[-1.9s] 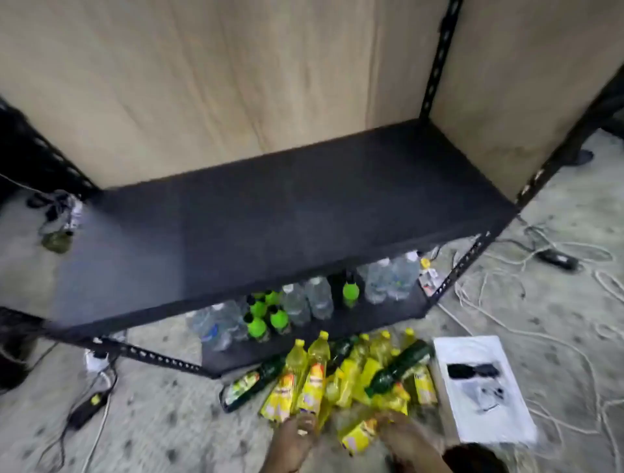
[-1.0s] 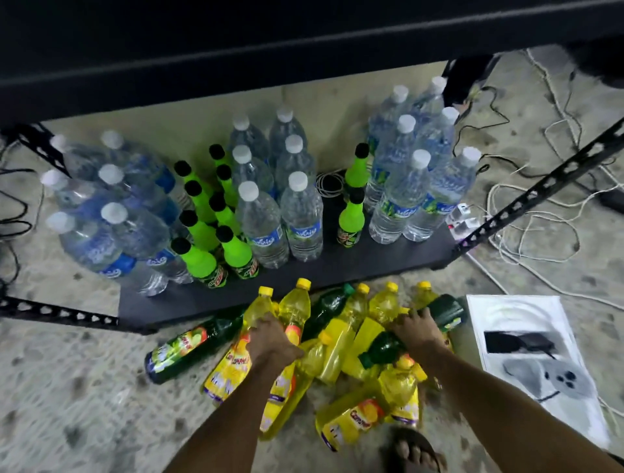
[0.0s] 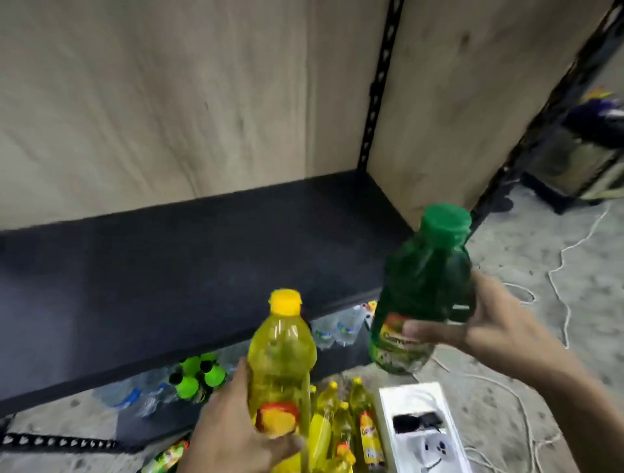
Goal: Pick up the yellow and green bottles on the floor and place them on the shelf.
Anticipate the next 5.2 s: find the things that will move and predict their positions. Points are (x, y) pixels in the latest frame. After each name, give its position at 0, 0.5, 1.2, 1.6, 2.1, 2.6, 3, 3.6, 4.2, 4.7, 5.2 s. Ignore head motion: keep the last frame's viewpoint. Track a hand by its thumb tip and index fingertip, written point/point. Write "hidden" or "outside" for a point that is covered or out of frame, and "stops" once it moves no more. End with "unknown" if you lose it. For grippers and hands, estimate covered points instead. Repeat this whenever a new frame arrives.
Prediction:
green dish soap bottle: (424, 293) (396, 151) (384, 225) stops
yellow dish soap bottle: (281, 390) (314, 144) (318, 205) stops
yellow dish soap bottle: (252, 445) (252, 445) (252, 445) (224, 459) (231, 450) (233, 448) (297, 149) (289, 143) hidden hidden (294, 132)
yellow dish soap bottle: outside outside outside outside outside (334, 458) (375, 190) (369, 171) hidden hidden (374, 160)
yellow dish soap bottle: outside outside outside outside outside hidden hidden hidden outside outside (390, 309)
left hand: (310, 448)/(275, 347) (336, 172)/(299, 139) (269, 359)/(271, 349) (238, 441)/(212, 429) (246, 447)/(224, 434) outside/(262, 471) (336, 200)/(302, 166) (321, 185)/(261, 128) (275, 444)/(271, 418) (271, 438)/(261, 414) outside/(273, 414)
right hand: (397, 332)/(403, 280) (371, 154)/(402, 155) (337, 403)/(337, 399) (260, 453)/(271, 449) (259, 468)/(277, 442) outside/(327, 430) (361, 204)/(384, 164) (351, 196)/(407, 148) (323, 459)/(355, 453) outside (369, 433)/(396, 373)

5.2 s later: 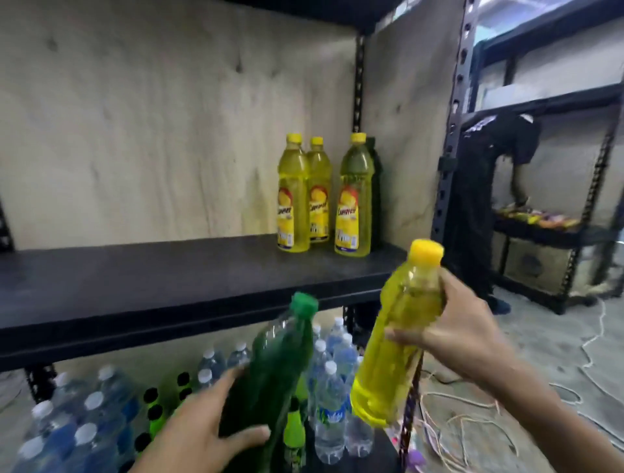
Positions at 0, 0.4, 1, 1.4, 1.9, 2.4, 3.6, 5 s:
green dish soap bottle: (268, 390) (250, 170) (249, 192) (239, 177) stops
yellow dish soap bottle: (398, 336) (333, 186) (323, 201) (324, 207) stops
yellow dish soap bottle: outside outside outside outside outside outside (268, 190) hidden
yellow dish soap bottle: outside outside outside outside outside outside (393, 186) hidden
left hand: (276, 466)/(270, 364) (267, 185)/(239, 164) (265, 217)/(237, 195) (249, 397)/(260, 384) outside outside (285, 199)/(252, 189) outside
right hand: (382, 343)/(400, 287) (313, 164)/(336, 139) (305, 193)/(343, 159) outside outside outside (373, 190)/(407, 173) outside

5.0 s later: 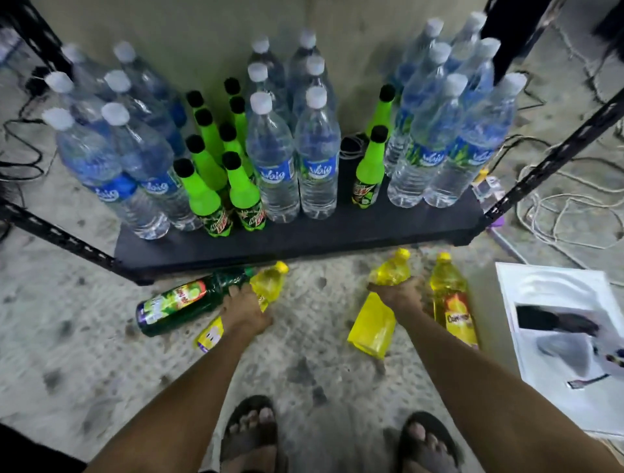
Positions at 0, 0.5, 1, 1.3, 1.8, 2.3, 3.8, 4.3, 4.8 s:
yellow dish soap bottle: (242, 307) (249, 320) hidden hidden hidden hidden hidden hidden hidden
green dish soap bottle: (190, 300) (190, 300) (190, 300) (190, 300) (190, 300) (190, 300) (194, 299) (221, 306) hidden
yellow dish soap bottle: (453, 304) (453, 304) (453, 304) (453, 304) (453, 304) (453, 304) (332, 287) (322, 244) hidden
left hand: (274, 313)/(246, 289) (280, 326)/(258, 305) unknown
right hand: (363, 284)/(401, 283) (373, 293)/(399, 292) unknown

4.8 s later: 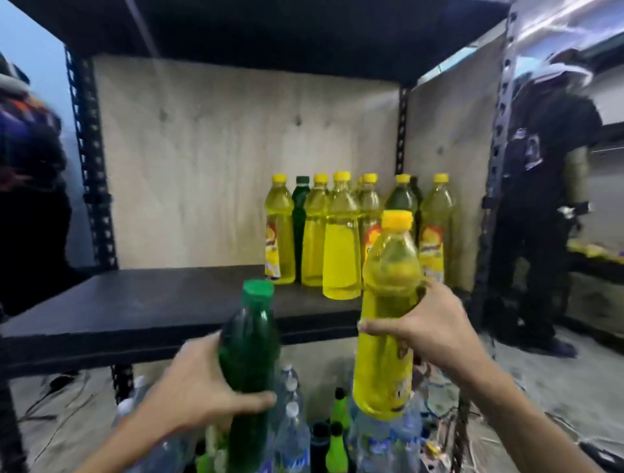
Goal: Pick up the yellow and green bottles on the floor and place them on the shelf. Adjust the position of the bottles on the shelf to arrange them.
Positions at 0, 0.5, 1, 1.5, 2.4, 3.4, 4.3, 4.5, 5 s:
yellow dish soap bottle: (280, 231) (280, 231) (280, 231) (280, 231) (199, 204) (133, 224) (143, 226) stops
yellow dish soap bottle: (341, 238) (341, 238) (341, 238) (341, 238) hidden hidden (342, 234) (347, 236) (329, 229)
green dish soap bottle: (250, 380) (302, 216) (300, 237) (296, 231) stops
yellow dish soap bottle: (388, 317) (409, 227) (404, 249) stops
left hand: (274, 412)/(263, 362) (328, 218)/(300, 212) (323, 235)/(296, 226) (260, 265)/(245, 249) (225, 244)/(195, 229) (154, 267)/(117, 254) (337, 275)/(331, 254) (351, 275)/(327, 245) (360, 269)/(311, 241)
right hand: (358, 332)/(379, 297) (381, 220)/(417, 206) (377, 237)/(413, 220) (255, 174)/(264, 153) (182, 176)/(203, 141) (125, 194)/(147, 173) (322, 196)/(345, 195) (344, 200)/(348, 196) (307, 203)/(309, 175)

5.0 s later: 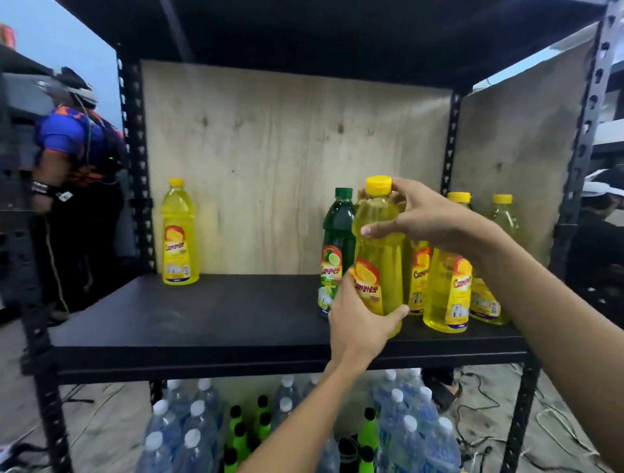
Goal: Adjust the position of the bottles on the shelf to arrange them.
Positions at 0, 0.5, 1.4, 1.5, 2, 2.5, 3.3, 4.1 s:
yellow dish soap bottle: (378, 258) (170, 230) (160, 240) (160, 240) (161, 246) stops
yellow dish soap bottle: (451, 265) (451, 265) (451, 265) (451, 265) (451, 265) (423, 268) (292, 230) (148, 253)
left hand: (410, 304)/(354, 266) (200, 264)/(145, 241) (186, 271)/(135, 251) (185, 276)/(128, 253) (350, 299)/(355, 282) (460, 316)/(418, 277) (303, 275)/(240, 251) (152, 289)/(104, 260)
right hand: (360, 233)/(360, 200) (155, 202)/(164, 174) (144, 207)/(167, 188) (144, 210)/(163, 200) (382, 203)/(379, 196) (441, 223)/(463, 199) (232, 181)/(257, 180) (79, 198)/(123, 199)

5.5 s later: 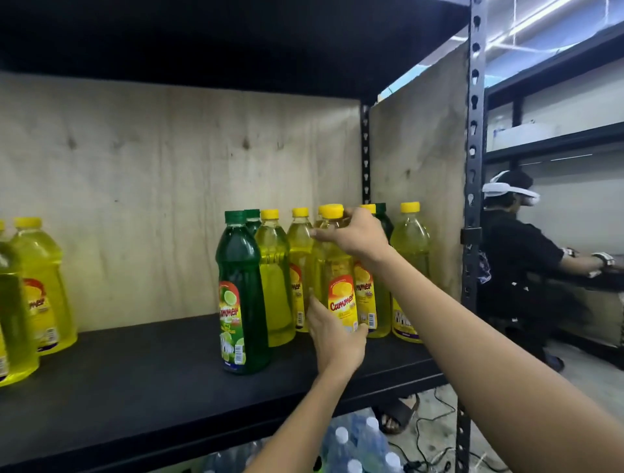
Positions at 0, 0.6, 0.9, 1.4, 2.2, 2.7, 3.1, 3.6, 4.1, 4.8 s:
yellow dish soap bottle: (334, 281) (282, 301) (117, 284) (117, 278) stops
green dish soap bottle: (241, 293) (241, 293) (241, 293) (241, 293) (241, 293) (238, 293) (185, 266) (191, 266) (187, 269) (187, 269)
left hand: (365, 324)/(309, 290) (313, 332)/(238, 314) (165, 313)/(92, 308) (145, 304)/(97, 289) (146, 315)/(101, 280) (259, 321)/(229, 296) (216, 291)/(170, 274) (215, 288)/(173, 275) (217, 310)/(174, 278) (280, 321)/(251, 287)
right hand: (310, 231)/(329, 231) (216, 237)/(278, 228) (22, 230)/(82, 215) (73, 234)/(110, 226) (110, 235)/(124, 224) (211, 262)/(253, 236) (158, 237)/(182, 217) (177, 237)/(193, 227) (175, 231)/(190, 210) (238, 239)/(280, 213)

